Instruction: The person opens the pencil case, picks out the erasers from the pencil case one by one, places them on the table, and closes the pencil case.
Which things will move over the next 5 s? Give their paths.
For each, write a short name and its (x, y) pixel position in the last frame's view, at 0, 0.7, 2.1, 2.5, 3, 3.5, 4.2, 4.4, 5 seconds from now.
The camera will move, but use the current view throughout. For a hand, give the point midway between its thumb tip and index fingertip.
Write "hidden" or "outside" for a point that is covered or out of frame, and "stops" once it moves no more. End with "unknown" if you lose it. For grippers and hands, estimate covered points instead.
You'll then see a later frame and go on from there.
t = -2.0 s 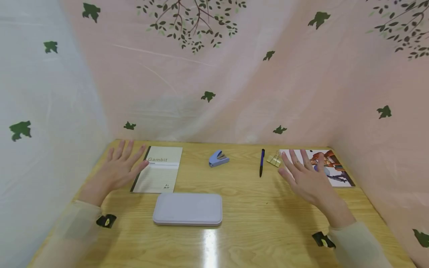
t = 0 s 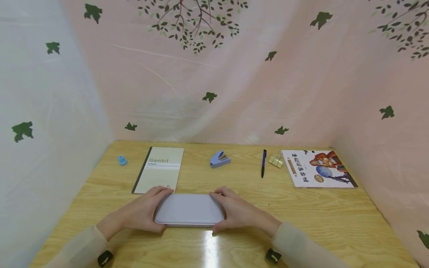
pale lavender pencil case: (190, 209) (190, 209) (189, 209) (190, 208) (191, 203) stops
left hand: (171, 207) (172, 209) (172, 206) (168, 201) (163, 196) stops
right hand: (211, 210) (211, 210) (211, 205) (214, 194) (220, 180) (222, 180) (228, 190) (224, 199) (218, 205)

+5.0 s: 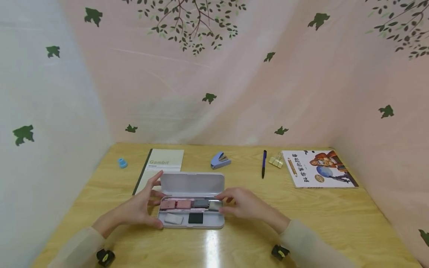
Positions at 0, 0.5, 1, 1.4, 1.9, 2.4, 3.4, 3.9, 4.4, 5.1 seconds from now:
light grey eraser: (215, 205) (216, 204) (216, 205) (216, 206) (216, 208) (215, 207) (239, 195) (243, 195) stops
right hand: (218, 206) (220, 204) (218, 204) (217, 207) (215, 210) (216, 208) (240, 193) (245, 192) (246, 190) (247, 185)

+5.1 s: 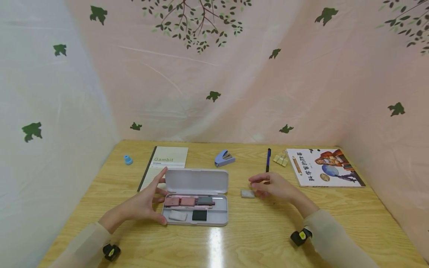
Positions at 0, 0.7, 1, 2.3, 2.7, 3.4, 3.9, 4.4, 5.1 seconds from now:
dark grey eraser: (205, 200) (205, 200) (205, 200) (204, 200) (203, 200) (202, 201) (218, 200) (261, 192) (268, 192)
right hand: (251, 184) (229, 191) (216, 198) (209, 200) (207, 201) (207, 203) (223, 202) (265, 192) (272, 192)

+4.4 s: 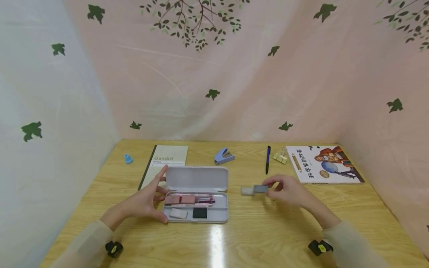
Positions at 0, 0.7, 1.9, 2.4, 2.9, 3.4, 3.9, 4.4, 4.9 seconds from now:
right hand: (264, 189) (272, 189) (273, 190) (258, 188) (224, 193) (196, 198) (190, 201) stops

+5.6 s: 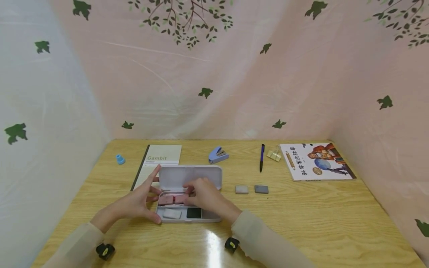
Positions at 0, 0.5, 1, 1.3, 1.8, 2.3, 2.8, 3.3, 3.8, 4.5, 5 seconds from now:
pink eraser: (182, 198) (188, 197) (213, 190) (230, 185) (269, 181) (277, 186) (279, 189) stops
right hand: (184, 194) (191, 192) (216, 185) (234, 183) (272, 180) (279, 183) (281, 185) (283, 182) (286, 177) (263, 177) (230, 184)

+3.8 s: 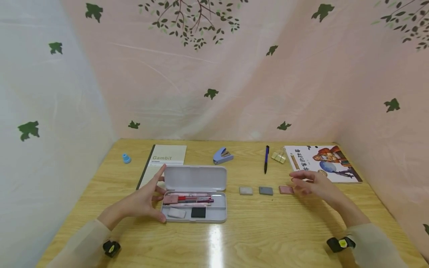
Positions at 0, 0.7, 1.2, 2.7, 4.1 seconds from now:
right hand: (291, 178) (268, 178) (235, 184) (177, 201) (176, 200)

